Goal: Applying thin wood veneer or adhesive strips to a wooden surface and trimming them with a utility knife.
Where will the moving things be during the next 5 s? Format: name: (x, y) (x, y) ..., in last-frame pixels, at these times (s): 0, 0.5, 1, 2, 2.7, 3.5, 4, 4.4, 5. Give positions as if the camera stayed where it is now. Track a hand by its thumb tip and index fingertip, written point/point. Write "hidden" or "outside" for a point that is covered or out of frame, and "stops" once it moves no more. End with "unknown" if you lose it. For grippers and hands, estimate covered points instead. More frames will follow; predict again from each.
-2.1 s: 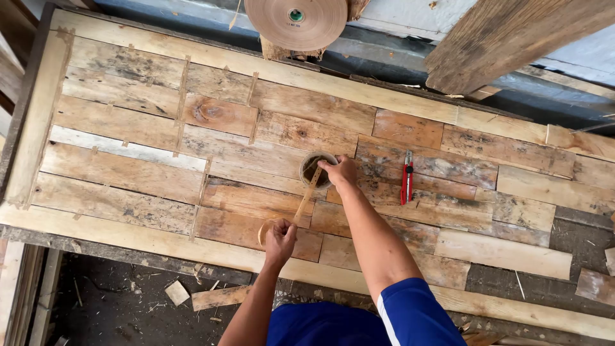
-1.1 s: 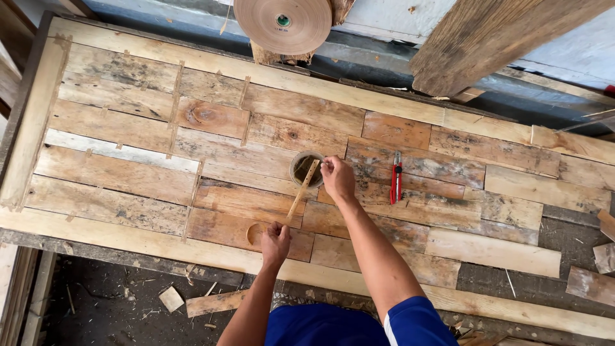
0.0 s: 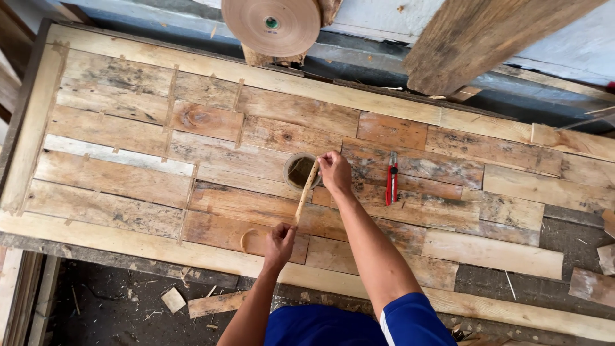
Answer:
brown paper tape strip: (298, 212) (351, 193) (348, 182) (342, 179) (341, 177) (348, 178) stops
left hand: (294, 226)/(295, 232) (347, 210)/(344, 211) (349, 144)/(344, 139) (346, 133)/(351, 114) stops
right hand: (319, 158)/(320, 160) (369, 139)/(371, 142) (367, 126)/(371, 126) (370, 126)/(372, 124) (365, 118)/(368, 116) (364, 115)/(366, 114) (364, 114)/(366, 113) (361, 115)/(371, 109) (359, 113)/(371, 108)

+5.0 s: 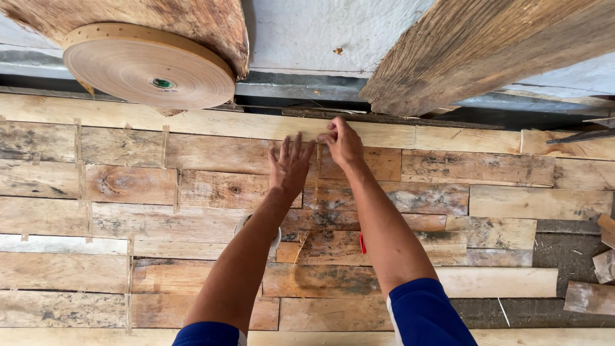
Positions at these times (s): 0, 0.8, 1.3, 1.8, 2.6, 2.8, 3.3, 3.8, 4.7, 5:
left hand: (304, 166)/(312, 138) (309, 168)/(321, 137) (309, 155)/(318, 139) (317, 146)/(315, 140) (320, 155)/(314, 140) (321, 156)/(314, 140) (319, 159)/(315, 140) (321, 164)/(314, 140) stops
right hand: (318, 137)/(331, 128) (327, 148)/(335, 150) (326, 148)/(332, 148) (326, 149)/(334, 149) (326, 147)/(335, 148) (326, 147)/(334, 148) (324, 148)/(334, 147) (329, 144)/(334, 146) (297, 226)/(309, 225) (307, 229)/(310, 230)

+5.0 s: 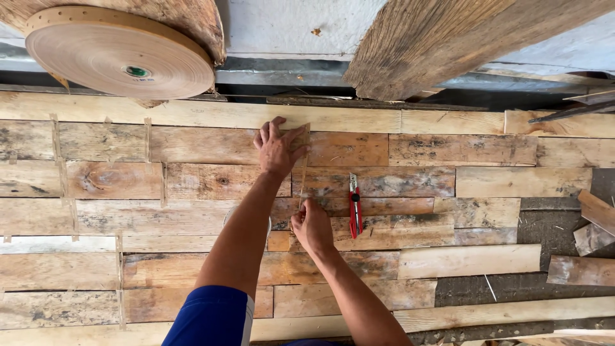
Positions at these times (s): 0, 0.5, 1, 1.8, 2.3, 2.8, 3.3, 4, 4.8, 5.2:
left hand: (310, 152)/(303, 129) (310, 152)/(302, 127) (310, 152)/(302, 125) (310, 154)/(302, 125) (310, 154)/(302, 126) (309, 153)/(301, 125) (310, 157)/(301, 125) (309, 176)/(300, 121) (294, 147)/(297, 117) (293, 147)/(297, 116)
right hand: (298, 216)/(301, 217) (307, 219)/(313, 213) (304, 214)/(314, 212) (301, 205)/(313, 203) (306, 217)/(309, 216) (304, 215)/(305, 216) (307, 219)/(311, 218) (314, 186)/(318, 186) (303, 136)/(320, 138) (306, 127)/(326, 136)

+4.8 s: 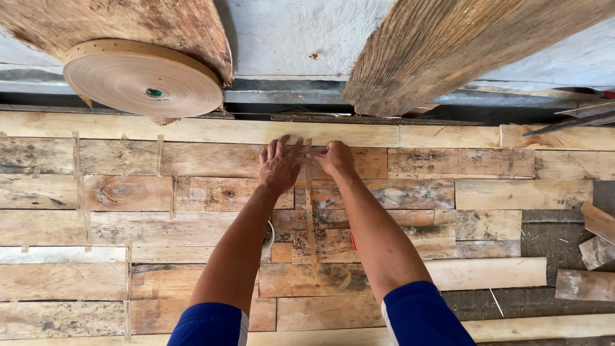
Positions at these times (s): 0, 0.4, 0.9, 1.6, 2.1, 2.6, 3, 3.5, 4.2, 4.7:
left hand: (298, 168)/(301, 139) (297, 167)/(300, 139) (297, 162)/(299, 133) (300, 165)/(298, 137) (299, 167)/(298, 138) (300, 167)/(299, 138) (300, 166)/(299, 138) (301, 167)/(298, 138) (299, 163)/(302, 168) (315, 212)/(302, 212)
right hand: (306, 156)/(322, 158) (308, 148)/(328, 157) (309, 139)/(331, 153) (305, 141)/(332, 153) (306, 140)/(332, 155) (307, 155)/(328, 160) (306, 161)/(326, 158) (305, 176)/(323, 154) (307, 182)/(320, 154) (306, 183)/(321, 153)

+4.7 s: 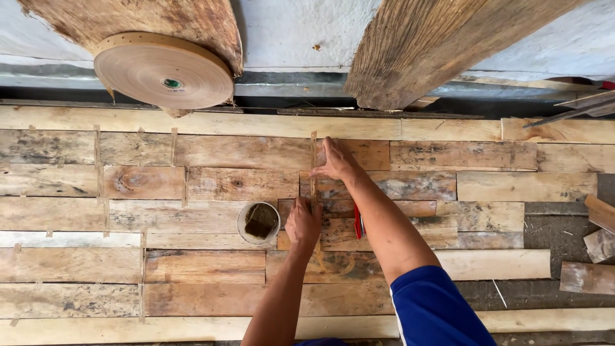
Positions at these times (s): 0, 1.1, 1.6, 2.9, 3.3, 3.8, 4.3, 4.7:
brown paper tape strip: (314, 202) (319, 203) (325, 196) (300, 228) (296, 228) (299, 239) (290, 248) (278, 252)
left hand: (320, 205)/(307, 205) (321, 202)/(319, 207) (329, 200)/(326, 203) (304, 225)/(304, 231) (298, 231)/(299, 234) (297, 244)/(297, 240) (288, 250)/(289, 245) (276, 254)/(277, 253)
right hand: (312, 177)/(326, 148) (312, 180)/(327, 147) (309, 177)/(328, 144) (310, 181)/(324, 145) (308, 180)/(322, 149) (327, 207)/(334, 205) (327, 232)/(336, 234) (313, 241)/(316, 235)

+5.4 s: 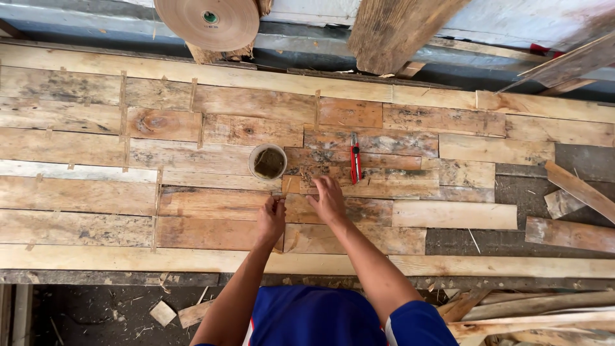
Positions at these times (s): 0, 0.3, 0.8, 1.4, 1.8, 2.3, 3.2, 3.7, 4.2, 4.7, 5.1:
brown paper tape strip: (283, 200) (284, 202) (261, 196) (285, 176) (337, 169) (371, 177) (300, 204) (291, 194) (297, 189) (315, 196) (353, 200)
clear plastic cup with sponge: (268, 162) (268, 162) (268, 162) (292, 154) (345, 149) (393, 149) stops
dark-speckled wood veneer strip: (369, 184) (369, 184) (369, 184) (369, 184) (369, 184) (369, 184) (375, 179) (372, 179) (377, 194) (396, 204) (446, 208)
left hand: (283, 200)/(284, 202) (283, 204)/(283, 206) (264, 198)/(265, 198) (287, 176)/(288, 177) (337, 170)/(337, 171) (373, 178)/(371, 181) (300, 200)/(302, 202) (292, 188)/(289, 187) (299, 186)/(301, 190) (316, 196)/(317, 201) (355, 201)/(355, 207)
right hand: (308, 195)/(314, 180) (305, 199)/(306, 166) (291, 179)/(298, 163) (301, 162)/(305, 153) (354, 159)/(358, 154) (397, 161)/(399, 160) (349, 195)/(348, 164) (349, 194)/(349, 165) (352, 210)/(352, 179) (367, 219)/(369, 188) (407, 222)/(409, 192)

